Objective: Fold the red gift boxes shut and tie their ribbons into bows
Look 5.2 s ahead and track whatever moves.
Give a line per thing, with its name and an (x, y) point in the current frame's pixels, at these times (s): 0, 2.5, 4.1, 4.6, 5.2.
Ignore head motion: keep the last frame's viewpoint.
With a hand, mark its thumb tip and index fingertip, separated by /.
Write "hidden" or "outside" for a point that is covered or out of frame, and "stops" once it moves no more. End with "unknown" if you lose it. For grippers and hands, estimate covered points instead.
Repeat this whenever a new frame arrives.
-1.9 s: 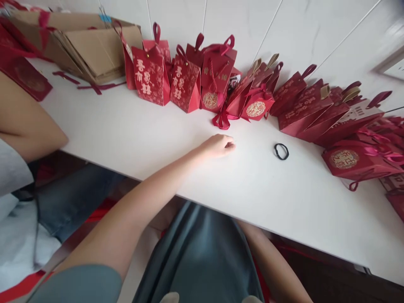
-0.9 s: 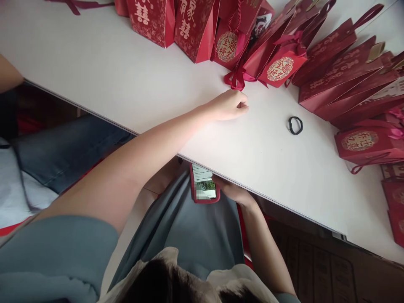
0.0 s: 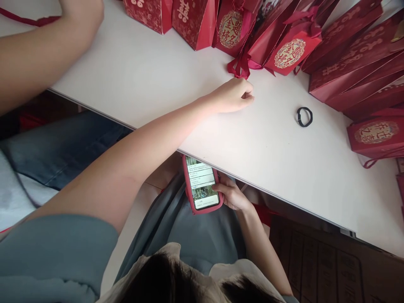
red triangular gift box with floral print: (193, 19) (193, 19) (193, 19) (191, 23) (266, 83)
left hand: (249, 99)/(242, 105) (242, 106)/(237, 113) (198, 50)/(201, 27) (184, 40)/(173, 29) (269, 75)/(263, 62)

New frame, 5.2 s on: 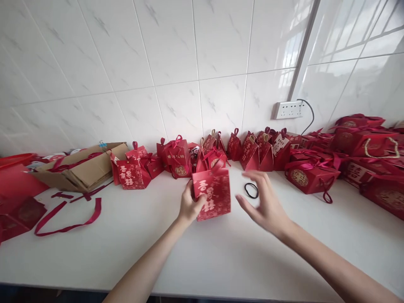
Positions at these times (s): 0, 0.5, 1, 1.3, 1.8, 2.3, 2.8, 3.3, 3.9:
red triangular gift box with floral print: (212, 194) (234, 206) (231, 208) (228, 213) stops
left hand: (206, 196)/(201, 188) (220, 199)/(222, 194) (225, 181)/(222, 196) (225, 182)/(222, 197) (226, 182)/(224, 197) (229, 186)/(230, 194) (229, 187)/(228, 181) (231, 187)/(230, 188) (228, 188)/(226, 190)
right hand: (239, 195)/(242, 178) (240, 175)/(246, 178) (238, 192)/(231, 190) (237, 195)/(226, 192) (236, 194)/(230, 196) (240, 195)/(233, 197) (237, 196)/(233, 198) (235, 196)/(234, 198) (234, 196)/(234, 192)

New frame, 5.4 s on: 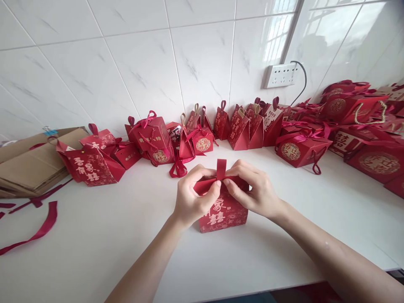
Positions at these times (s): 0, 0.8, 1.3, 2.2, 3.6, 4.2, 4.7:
right hand: (227, 181)/(224, 184) (228, 178)/(224, 183) (229, 177)/(225, 183) (229, 181)/(225, 182) (231, 183)/(235, 177) stops

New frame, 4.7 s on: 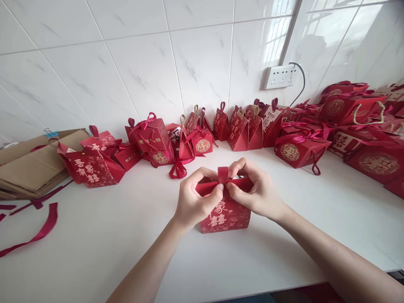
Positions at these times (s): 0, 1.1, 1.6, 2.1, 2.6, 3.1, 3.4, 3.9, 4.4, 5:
red triangular gift box with floral print: (224, 208) (212, 171) (219, 165) (229, 168) (208, 165) (213, 170) (213, 169) (211, 167) (221, 172) (218, 182)
left hand: (223, 184)/(223, 181) (188, 161)/(192, 160) (215, 178)/(191, 153) (226, 193)/(220, 178) (199, 169)/(193, 153) (198, 162)/(206, 164) (198, 162)/(203, 160) (195, 165)/(197, 162) (218, 179)/(210, 169) (206, 174)/(204, 175)
right hand: (230, 184)/(233, 181) (227, 163)/(226, 165) (225, 170)/(218, 169) (230, 170)/(231, 174) (234, 163)/(220, 164) (232, 161)/(223, 182) (234, 162)/(226, 182) (236, 161)/(223, 173) (238, 160)/(234, 158) (239, 170)/(232, 166)

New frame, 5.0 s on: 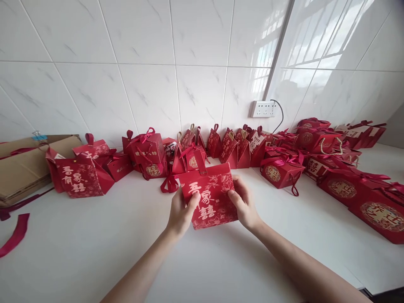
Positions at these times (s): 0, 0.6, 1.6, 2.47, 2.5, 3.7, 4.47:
red triangular gift box with floral print: (210, 198) (211, 217) (217, 220) (221, 220) (221, 220) (217, 225) (216, 225)
left hand: (199, 190)/(197, 191) (207, 196)/(203, 201) (211, 199)/(220, 196) (210, 201)/(214, 203) (211, 201)/(213, 203) (210, 197)/(209, 194) (211, 195)/(212, 198)
right hand: (228, 188)/(222, 183) (218, 198)/(220, 197) (216, 200)/(219, 189) (217, 192)/(216, 200) (217, 193)/(216, 200) (218, 198)/(217, 200) (218, 199)/(220, 192)

